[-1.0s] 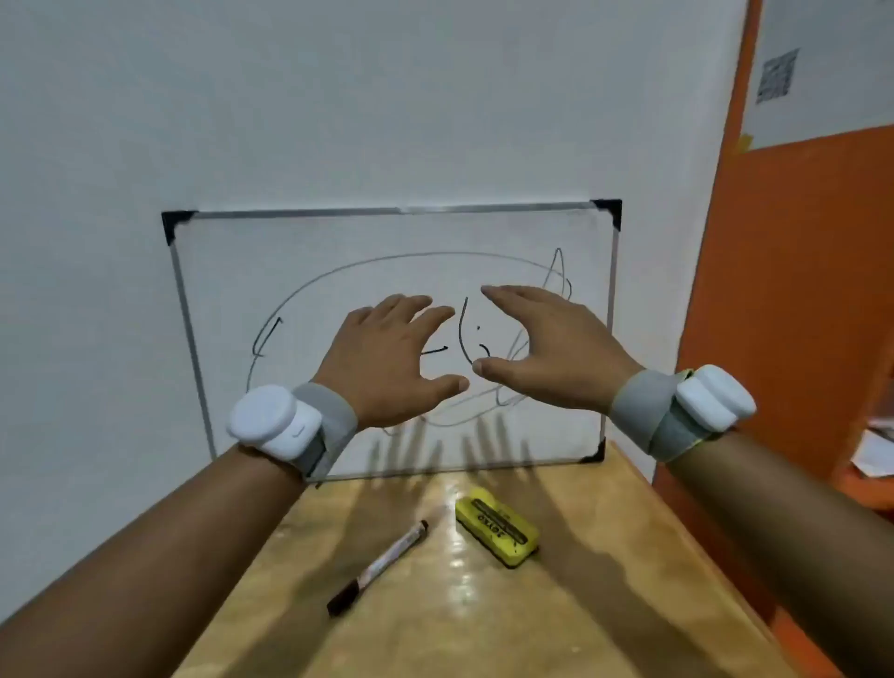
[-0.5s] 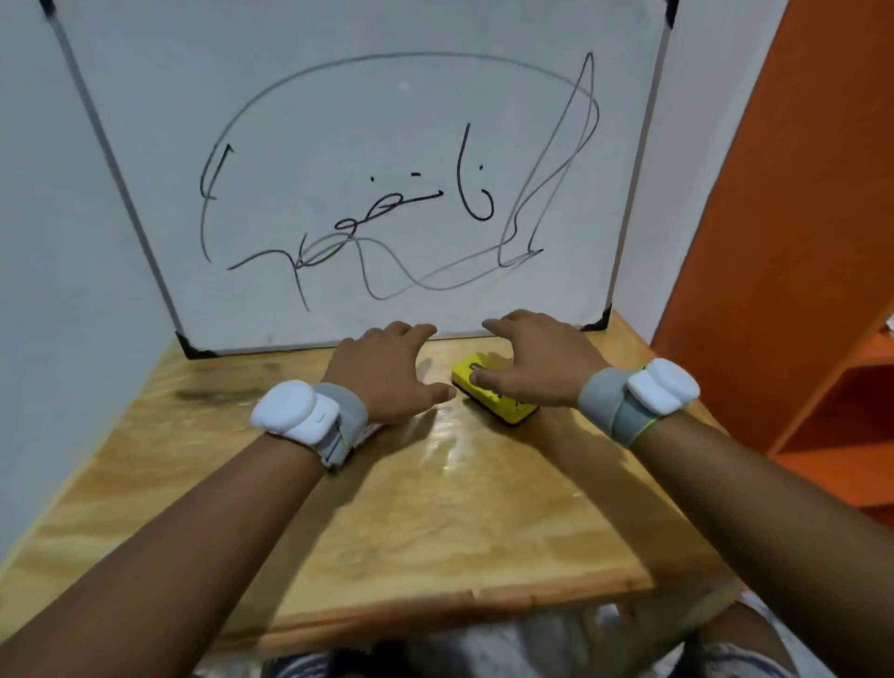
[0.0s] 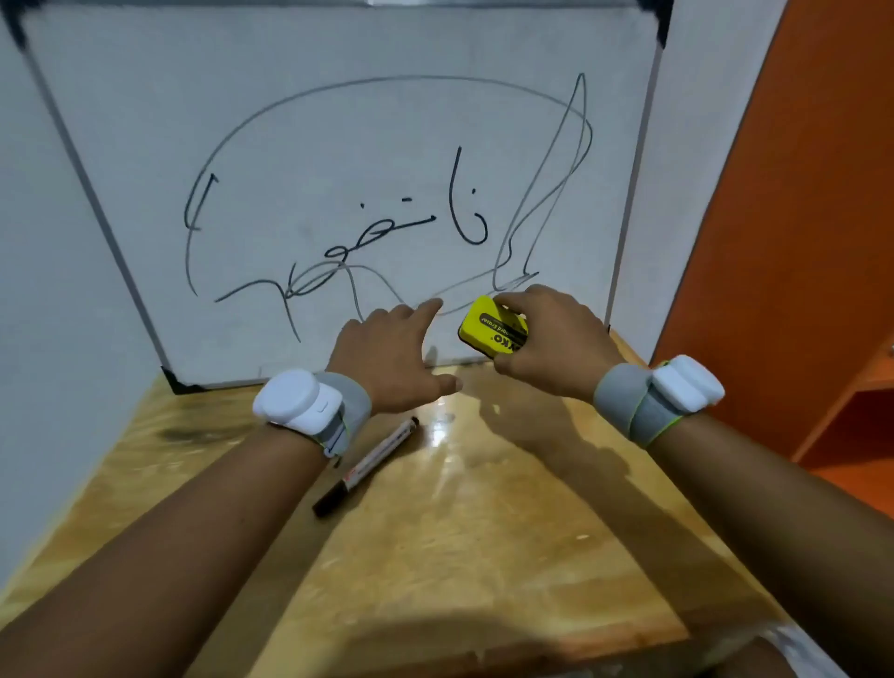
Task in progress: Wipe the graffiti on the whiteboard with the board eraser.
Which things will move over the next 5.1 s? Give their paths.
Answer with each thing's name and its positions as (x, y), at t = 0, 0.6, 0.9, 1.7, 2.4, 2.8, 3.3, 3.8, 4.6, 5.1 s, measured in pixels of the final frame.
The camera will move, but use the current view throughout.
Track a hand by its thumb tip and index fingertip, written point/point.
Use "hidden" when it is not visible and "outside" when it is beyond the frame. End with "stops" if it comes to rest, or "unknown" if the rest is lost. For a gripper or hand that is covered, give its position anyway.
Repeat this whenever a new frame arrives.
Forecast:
yellow board eraser: (500, 330) (586, 53) (557, 139) (521, 66) (492, 302) (440, 74) (434, 330) (384, 63) (369, 264) (267, 156)
left hand: (463, 380)/(440, 296) (506, 140)/(525, 31) (492, 157)/(519, 46) (430, 209)/(430, 62) (420, 209)/(428, 60) (363, 204)/(335, 64) (362, 212)/(333, 69) (306, 217)/(244, 85) (294, 217)/(227, 89) (249, 234)/(164, 126)
right hand: (498, 361)/(496, 322) (583, 75)/(593, 44) (553, 168)/(567, 111) (521, 90)/(533, 37) (505, 309)/(491, 272) (441, 101)/(445, 31) (444, 337)/(430, 303) (386, 92)/(387, 21) (377, 277)/(363, 236) (278, 179)/(265, 119)

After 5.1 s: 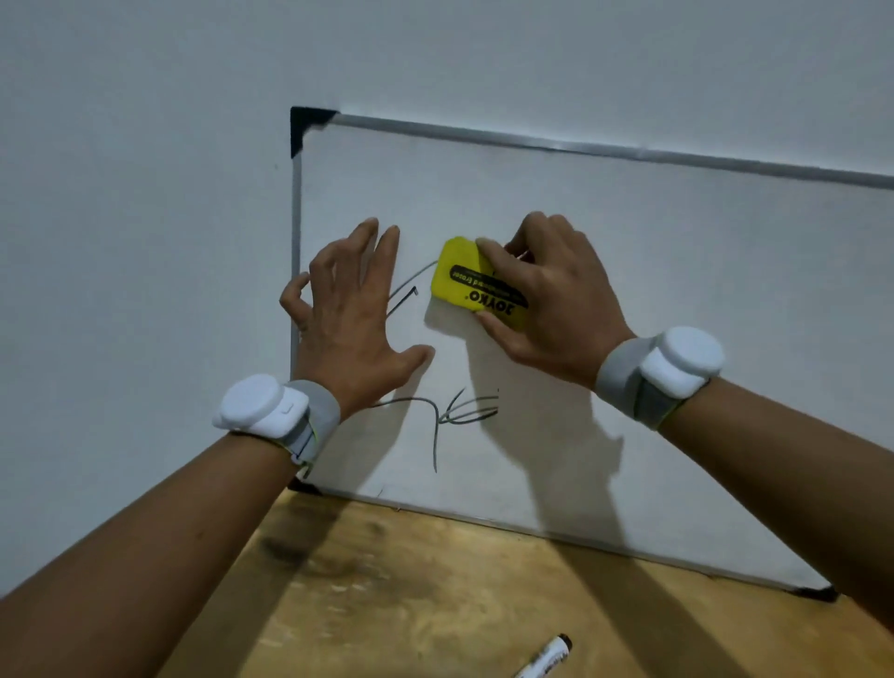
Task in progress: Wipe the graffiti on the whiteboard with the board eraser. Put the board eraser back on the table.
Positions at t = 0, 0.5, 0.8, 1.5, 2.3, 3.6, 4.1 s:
yellow board eraser: (481, 282) (480, 455) (497, 202) (404, 484) (626, 596) (467, 507) (401, 544)
white marker with black cap: (536, 665) (536, 665) (536, 665) (536, 665) (536, 665) (346, 500) (350, 504)
left hand: (428, 352)/(387, 235) (423, 363)/(388, 240) (359, 409)/(333, 272) (318, 409)/(326, 277) (532, 585)/(504, 549) (346, 492)/(354, 484) (345, 501)/(353, 493)
right hand: (483, 307)/(490, 245) (489, 466)/(475, 415) (491, 231)/(511, 165) (404, 503)/(402, 450) (616, 643)/(622, 549) (453, 545)/(460, 470) (393, 578)/(399, 505)

